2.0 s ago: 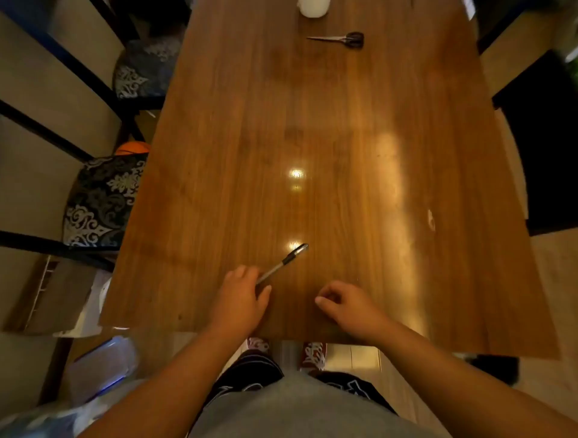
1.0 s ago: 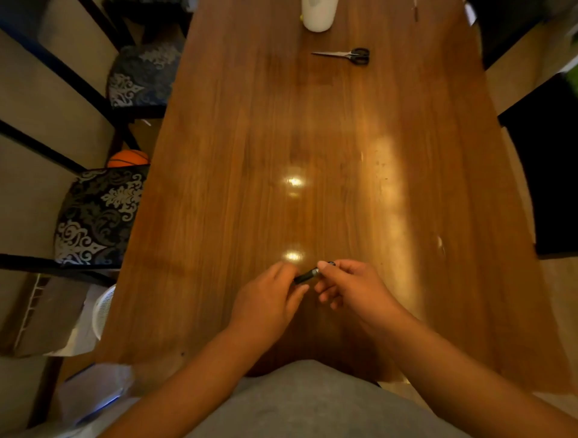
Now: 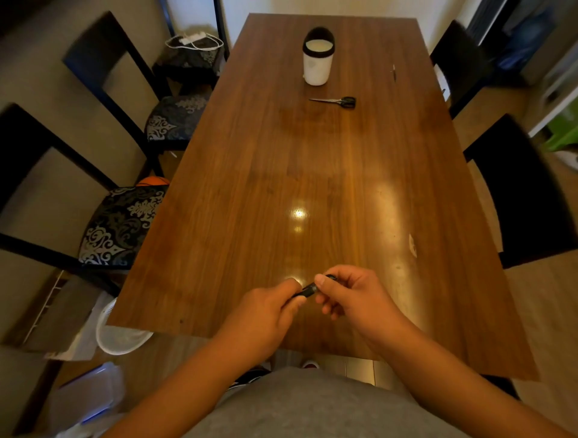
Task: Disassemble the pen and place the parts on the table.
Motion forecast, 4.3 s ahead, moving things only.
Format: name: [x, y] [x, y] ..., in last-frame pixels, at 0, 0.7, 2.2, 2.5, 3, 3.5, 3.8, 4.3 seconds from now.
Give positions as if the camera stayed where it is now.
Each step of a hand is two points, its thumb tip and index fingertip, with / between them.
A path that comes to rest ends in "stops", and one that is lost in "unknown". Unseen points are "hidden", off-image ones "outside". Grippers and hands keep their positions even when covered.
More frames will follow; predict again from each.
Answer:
clear pen barrel with black grip: [300, 294] [258, 299] [298, 298] [308, 296] [305, 294] [298, 288] [296, 290] [294, 292]
black and clear pen cap: [323, 282] [367, 258] hidden hidden hidden hidden hidden hidden
small metal pen tip cone: hidden [277, 285] [323, 289] [331, 287] [328, 282] [324, 277] [324, 276] [326, 272]
left hand: [305, 297]/[301, 301] [264, 300]/[260, 309] [303, 301]/[310, 294] [311, 298]/[318, 294] [303, 294]/[314, 298] [301, 292]/[306, 289] [299, 295]/[304, 291] [295, 292]/[307, 296]
right hand: [315, 277]/[313, 288] [364, 253]/[364, 261] [320, 278]/[325, 298] [326, 275]/[343, 301] [323, 276]/[328, 289] [323, 272]/[331, 284] [319, 283]/[320, 277] [322, 278]/[320, 277]

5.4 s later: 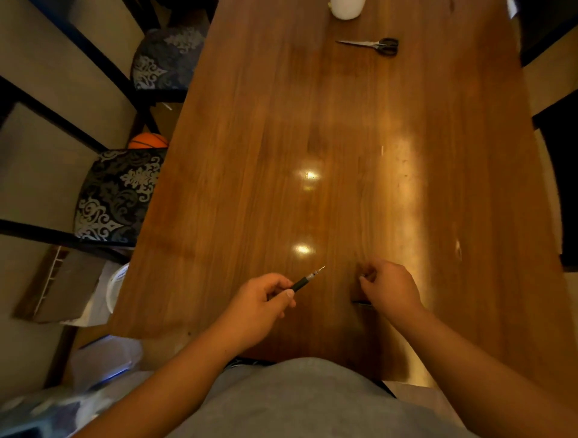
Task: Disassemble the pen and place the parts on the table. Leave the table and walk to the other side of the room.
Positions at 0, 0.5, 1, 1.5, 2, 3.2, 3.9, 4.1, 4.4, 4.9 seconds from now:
clear pen barrel with black grip: [290, 290] [301, 286] [336, 324] [346, 347] [308, 330] [269, 276] [300, 289] [307, 281] [313, 279] [315, 279]
empty clear pen refill: [319, 270] [329, 268] [359, 300] [365, 315] [362, 279] [336, 286] stops
left hand: [291, 291]/[298, 293] [303, 286]/[311, 289] [332, 320]/[339, 324] [337, 337]/[348, 341] [305, 326]/[312, 324] [272, 282]/[275, 289] [301, 284]/[300, 287] [307, 275]/[303, 281] [309, 276]/[304, 279] [317, 275]/[304, 280]
right hand: [361, 276]/[363, 277] [364, 281]/[369, 277] [350, 309]/[344, 314] [372, 309]/[367, 315] [384, 258]/[379, 264] [336, 267]/[337, 269] [386, 309]/[406, 286] [387, 321]/[413, 293] stops

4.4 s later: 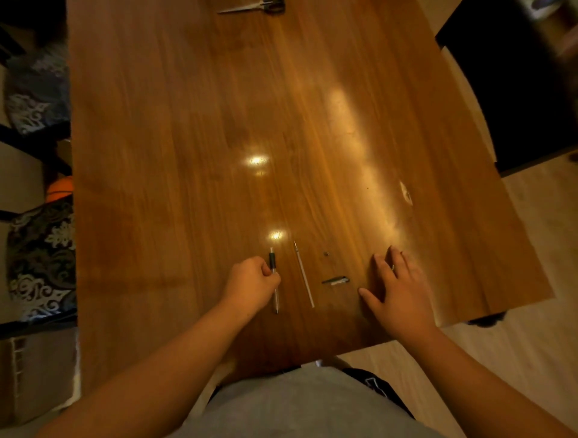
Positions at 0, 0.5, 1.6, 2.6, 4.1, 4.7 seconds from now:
clear pen barrel with black grip: [275, 280] [276, 280] [349, 343] hidden hidden hidden
left hand: [274, 274]/[270, 280] [281, 271]/[270, 281] outside outside outside outside
right hand: [360, 286]/[378, 252] [361, 289]/[380, 251] outside outside outside outside

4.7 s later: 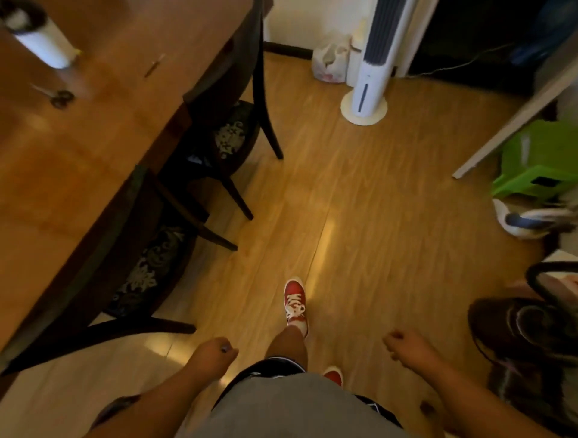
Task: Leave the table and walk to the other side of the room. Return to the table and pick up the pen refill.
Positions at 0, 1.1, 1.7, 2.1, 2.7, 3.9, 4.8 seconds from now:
black ink pen refill: [154, 66] [154, 66] [154, 66] [154, 66] [153, 69] [179, 38] [195, 84]
left hand: [236, 351]/[229, 361] [273, 154]/[270, 161] [222, 107]/[223, 116] [185, 58]/[190, 73] [179, 67]/[155, 77] [177, 69]/[153, 72] [306, 146]/[310, 140]
right hand: [384, 340]/[385, 346] [386, 141]/[393, 144] [276, 31]/[274, 31] [199, 4]/[197, 8] [151, 66]/[144, 67] [174, 34]/[172, 36] [197, 78]/[199, 77]

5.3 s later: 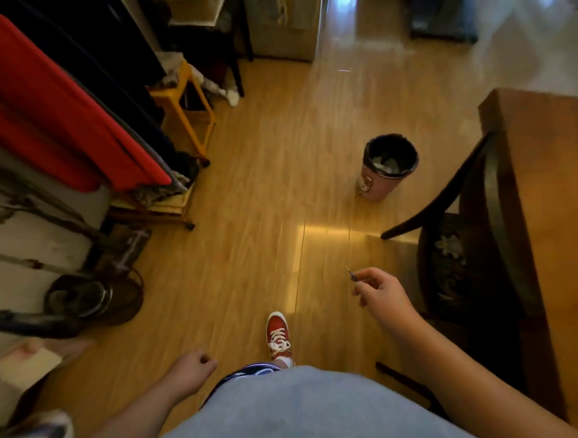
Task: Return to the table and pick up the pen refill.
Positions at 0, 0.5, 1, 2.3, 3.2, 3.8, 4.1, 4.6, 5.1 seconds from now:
black ink pen refill: [354, 277] [356, 208] [336, 114] [377, 22] [437, 6] [504, 13] [541, 7] [569, 37] outside
left hand: [216, 363]/[210, 370] [253, 226]/[250, 232] [243, 166]/[240, 172] [300, 25]/[297, 27] outside outside outside outside outside
right hand: [356, 284]/[348, 277] [360, 214]/[353, 210] [338, 118]/[333, 118] [377, 25]/[374, 27] [434, 9]/[432, 7] [501, 16]/[500, 13] [538, 12]/[537, 6] [564, 36]/[562, 35] outside

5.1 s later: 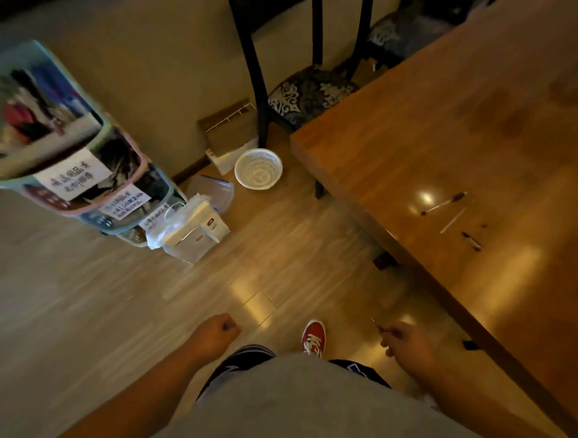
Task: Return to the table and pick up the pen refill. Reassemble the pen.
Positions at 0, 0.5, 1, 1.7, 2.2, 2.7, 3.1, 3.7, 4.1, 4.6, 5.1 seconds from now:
clear pen barrel with black grip: [444, 204] [444, 204] [444, 204] [447, 204] [494, 158] [535, 119] [530, 122] [527, 134] [520, 141] [524, 141] [467, 168]
black ink pen refill: [381, 329] [380, 238] [479, 257] [566, 279] [566, 235] outside outside outside outside [550, 136] [476, 168]
left hand: [238, 327]/[234, 336] [264, 235]/[259, 241] [393, 191]/[391, 193] [443, 207]/[444, 205] [480, 163]/[500, 159] [517, 124]/[540, 115] [510, 127]/[533, 120] [508, 139]/[532, 131] [506, 143]/[520, 141] [510, 145]/[530, 137] [457, 168]/[465, 169]
right hand: [386, 335]/[378, 335] [383, 246]/[377, 242] [478, 264]/[469, 259] [574, 268]/[567, 265] outside/[576, 224] outside outside outside outside [556, 143]/outside [489, 225]/[495, 223]

